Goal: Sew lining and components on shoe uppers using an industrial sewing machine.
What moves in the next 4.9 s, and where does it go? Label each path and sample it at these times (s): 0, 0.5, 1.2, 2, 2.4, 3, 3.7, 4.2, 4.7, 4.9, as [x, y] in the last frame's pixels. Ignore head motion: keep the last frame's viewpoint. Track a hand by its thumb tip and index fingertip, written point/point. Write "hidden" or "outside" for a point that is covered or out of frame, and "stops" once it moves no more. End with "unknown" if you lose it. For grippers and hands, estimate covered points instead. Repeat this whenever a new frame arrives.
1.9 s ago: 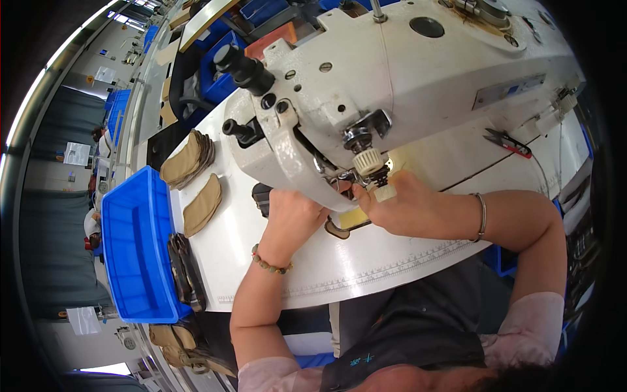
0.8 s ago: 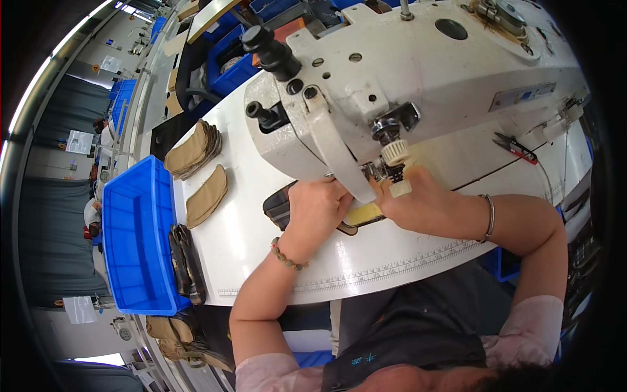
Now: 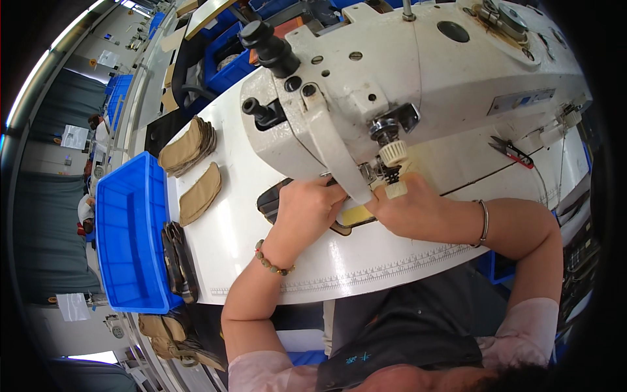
plaid shoe upper with tan lining: [296, 196] [304, 204] [330, 229] [335, 233] [336, 234] [351, 232] [336, 219] [340, 221] [348, 224] [348, 223]
left hand: [339, 195]/[353, 182] [338, 191]/[347, 180] [334, 199]/[341, 182] [344, 198]/[360, 187] [338, 194]/[347, 187] [347, 194]/[353, 183] [326, 197]/[310, 211] [330, 189]/[330, 183] [356, 219]/[364, 199] [343, 213]/[350, 196]
right hand: [381, 207]/[378, 200] [375, 200]/[380, 200] [378, 202]/[380, 199] [382, 208]/[373, 198] [382, 210]/[384, 208] [381, 205]/[386, 203] [373, 232]/[377, 223] [382, 231]/[380, 225] [372, 226]/[376, 225] [382, 251]/[387, 240]

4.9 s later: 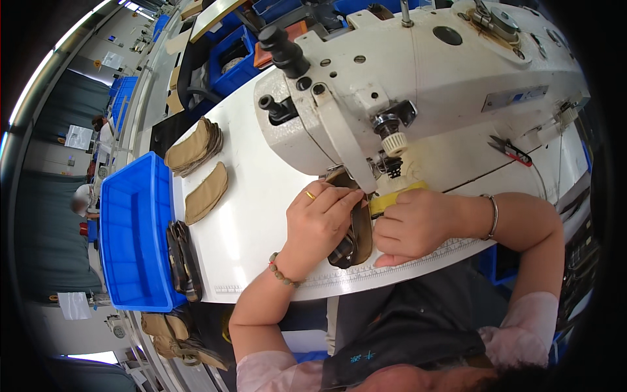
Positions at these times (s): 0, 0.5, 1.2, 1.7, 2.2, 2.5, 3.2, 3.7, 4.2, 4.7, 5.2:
plaid shoe upper with tan lining: [353, 220] [354, 210] [348, 204] [344, 203] [338, 195] [338, 192] [341, 190] [341, 194] [344, 183] [338, 176] [341, 178]
left hand: [348, 211]/[355, 194] [358, 231]/[369, 213] [355, 219]/[368, 203] [356, 216]/[370, 197] [361, 205]/[365, 177] [351, 226]/[364, 200] [356, 219]/[366, 209] [363, 216]/[370, 210] [353, 196]/[359, 184] [350, 199]/[356, 187] [346, 207]/[362, 190]
right hand: [386, 247]/[391, 237] [386, 248]/[391, 235] [388, 237]/[387, 224] [390, 236]/[387, 225] [387, 224]/[381, 210] [387, 226]/[382, 212] [388, 237]/[379, 224] [392, 242]/[384, 228] [384, 217]/[384, 209] [384, 221]/[381, 213] [383, 221]/[376, 210]

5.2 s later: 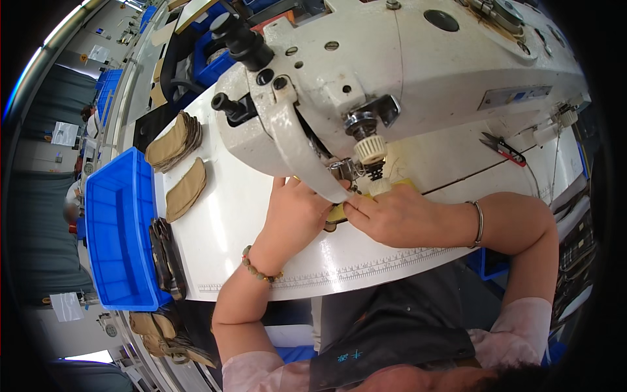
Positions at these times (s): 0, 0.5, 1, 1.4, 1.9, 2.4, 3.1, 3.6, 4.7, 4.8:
plaid shoe upper with tan lining: [321, 174] [322, 173] [311, 171] [302, 170] [291, 168] [291, 164] [293, 162] [289, 163] [285, 177] [284, 178]
left hand: [327, 204]/[343, 187] [328, 199]/[342, 187] [329, 186]/[341, 174] [330, 192]/[337, 176] [323, 191]/[329, 173] [326, 188]/[332, 175] [320, 180]/[332, 168] [328, 187]/[339, 172] [318, 194]/[333, 178] [319, 194]/[333, 177]
right hand: [366, 220]/[358, 208] [365, 215]/[362, 206] [365, 206]/[363, 201] [367, 206]/[358, 198] [368, 186]/[371, 175] [363, 187]/[363, 173] [351, 179]/[355, 171] [368, 189]/[355, 177] [374, 202]/[379, 201] [372, 202]/[377, 201]

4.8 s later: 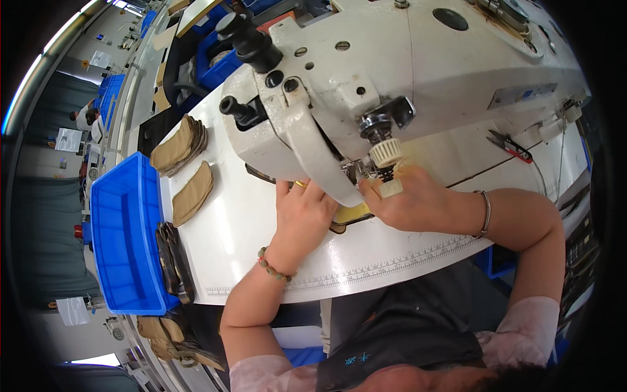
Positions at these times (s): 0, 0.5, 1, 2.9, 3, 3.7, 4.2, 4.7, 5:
plaid shoe upper with tan lining: [292, 179] [288, 184] [294, 193] [284, 191] [287, 190] hidden [585, 229] hidden hidden
left hand: [327, 194]/[341, 178] [338, 198]/[343, 180] [332, 194]/[335, 179] [321, 196]/[332, 191] [323, 203]/[336, 198] [333, 229]/[336, 223] [321, 204]/[324, 200] [221, 169]/[221, 166] [215, 171]/[211, 173]
right hand: [381, 202]/[385, 201] [380, 205]/[384, 204] [379, 204]/[386, 202] [372, 189]/[362, 172] [373, 189]/[363, 171] [583, 244]/[587, 239] [572, 219]/[588, 214] [583, 209]/[589, 201] [584, 201]/[589, 187]

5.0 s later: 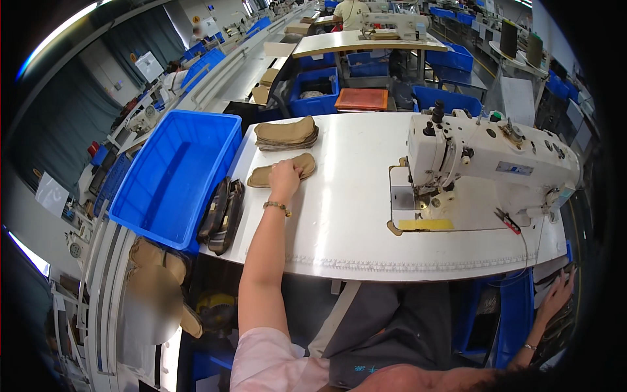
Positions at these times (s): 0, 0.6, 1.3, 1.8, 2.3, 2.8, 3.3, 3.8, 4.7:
tan lining piece: [280, 171] [375, 221] [389, 216] [389, 215] [390, 217] [389, 218] [389, 218] [389, 218] [361, 211]
dark plaid shoe upper: [214, 212] [214, 212] [221, 202] [221, 200] [256, 193] [370, 297] [387, 297] [393, 293] [383, 216]
left hand: [299, 169]/[293, 169] [354, 210]/[351, 204] [224, 209]/[216, 204] [226, 209]/[211, 196] [245, 218]/[243, 195] [360, 292]/[359, 270] [378, 289]/[371, 297] [395, 297]/[384, 295] [400, 206]/[396, 207]
right hand: [560, 281]/[566, 271] [384, 262]/[388, 234] [405, 255]/[409, 229] [405, 253]/[409, 229] [402, 256]/[406, 231] [383, 300]/[377, 297] [384, 310]/[387, 310] [396, 311]/[395, 305] [411, 241]/[408, 231]

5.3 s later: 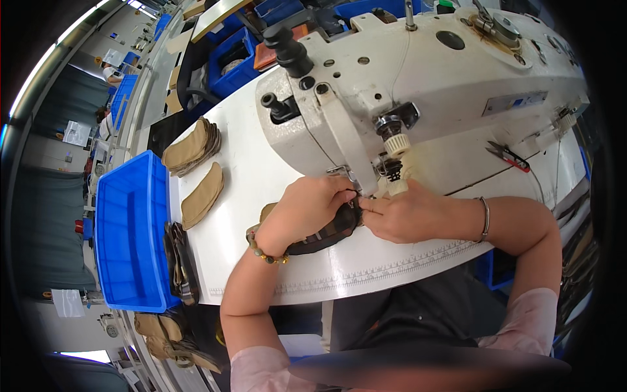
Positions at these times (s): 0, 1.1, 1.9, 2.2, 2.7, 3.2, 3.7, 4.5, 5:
tan lining piece: [304, 213] [302, 209] [300, 205] [300, 206] [299, 206] [301, 190] [300, 188] [303, 187] [298, 181]
dark plaid shoe upper: [315, 231] [312, 225] [316, 228] [315, 230] [314, 229] [318, 210] [318, 207] [311, 203] [309, 199]
left hand: [350, 194]/[349, 192] [351, 192]/[349, 186] [349, 192]/[350, 187] [351, 192]/[351, 188] [352, 192]/[348, 184] [343, 164]/[345, 150] [341, 160]/[348, 143] [345, 191]/[347, 173] [347, 187]/[349, 172]
right hand: [375, 223]/[381, 218] [378, 233]/[369, 222] [377, 230]/[372, 220] [383, 231]/[373, 220] [387, 232]/[372, 218] [386, 203]/[365, 183] [390, 198]/[367, 177] [379, 190]/[364, 177] [372, 183]/[370, 177]

